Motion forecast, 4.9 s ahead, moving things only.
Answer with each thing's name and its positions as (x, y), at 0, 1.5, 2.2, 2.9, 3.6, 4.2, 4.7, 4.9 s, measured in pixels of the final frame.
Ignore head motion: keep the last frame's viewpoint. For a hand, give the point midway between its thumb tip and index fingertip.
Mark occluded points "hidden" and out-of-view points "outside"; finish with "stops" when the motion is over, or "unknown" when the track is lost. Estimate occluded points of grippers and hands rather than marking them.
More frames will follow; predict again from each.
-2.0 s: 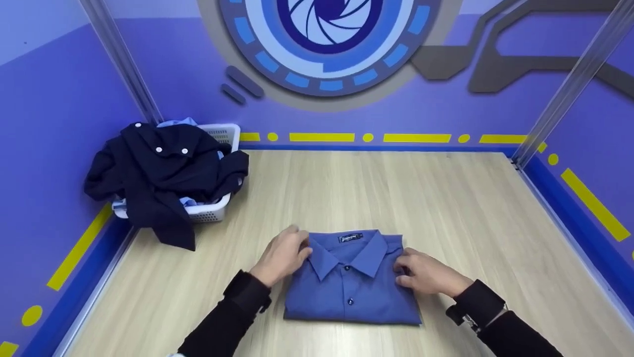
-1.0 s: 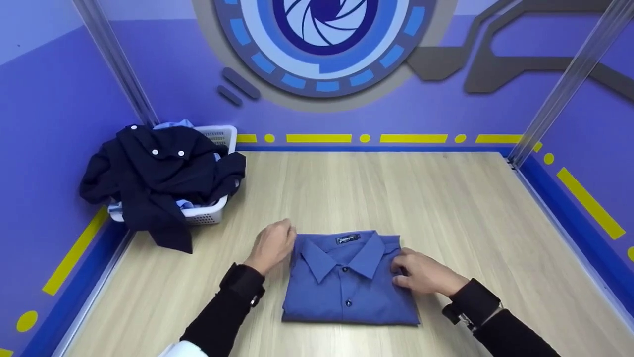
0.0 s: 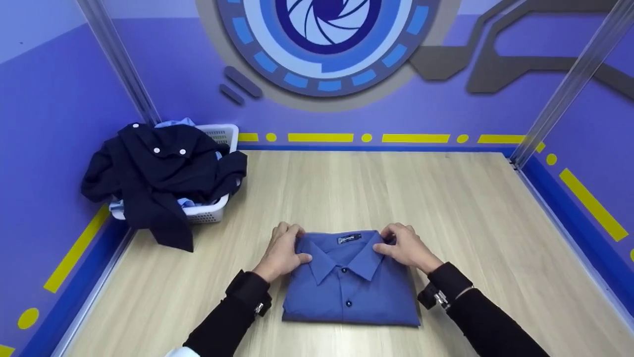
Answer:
folded blue collared shirt: (350, 279) (349, 275) (350, 273) (347, 272) (345, 263) (345, 261) (356, 265) (355, 265)
left hand: (313, 250) (324, 241) (314, 238) (312, 237) (311, 224) (309, 226) (311, 247) (312, 244)
right hand: (381, 245) (381, 243) (389, 236) (392, 251) (395, 249) (399, 244) (401, 233) (397, 233)

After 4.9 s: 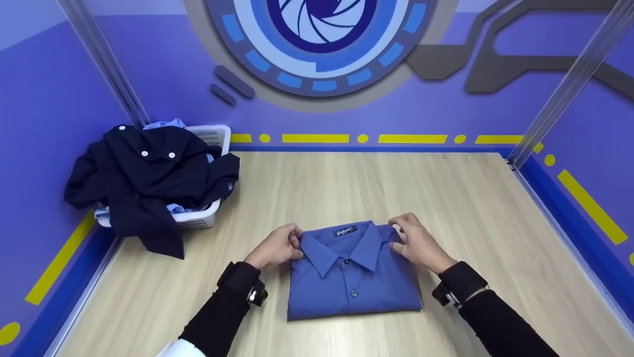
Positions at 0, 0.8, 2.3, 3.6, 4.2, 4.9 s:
folded blue collared shirt: (352, 272) (351, 270) (349, 269) (348, 269) (348, 269) (365, 264)
left hand: (307, 250) (313, 243) (322, 258) (316, 285) (312, 292) (329, 286)
right hand: (394, 238) (375, 246) (384, 255) (381, 294) (377, 298) (395, 289)

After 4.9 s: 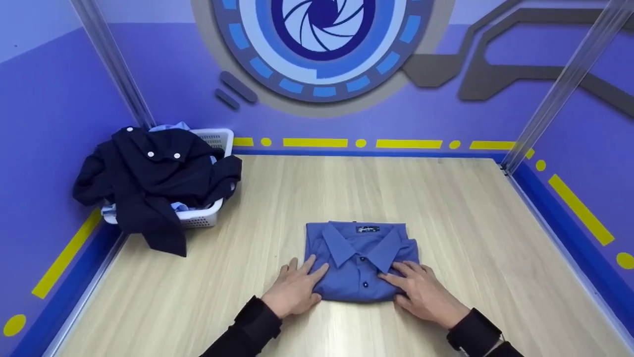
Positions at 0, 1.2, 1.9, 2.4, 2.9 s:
folded blue collared shirt: (363, 262) (398, 247) (415, 234) (435, 217) (449, 202)
left hand: (328, 283) (363, 265) (344, 273) stops
right hand: (392, 287) (394, 277) (412, 257) (432, 238) (445, 221)

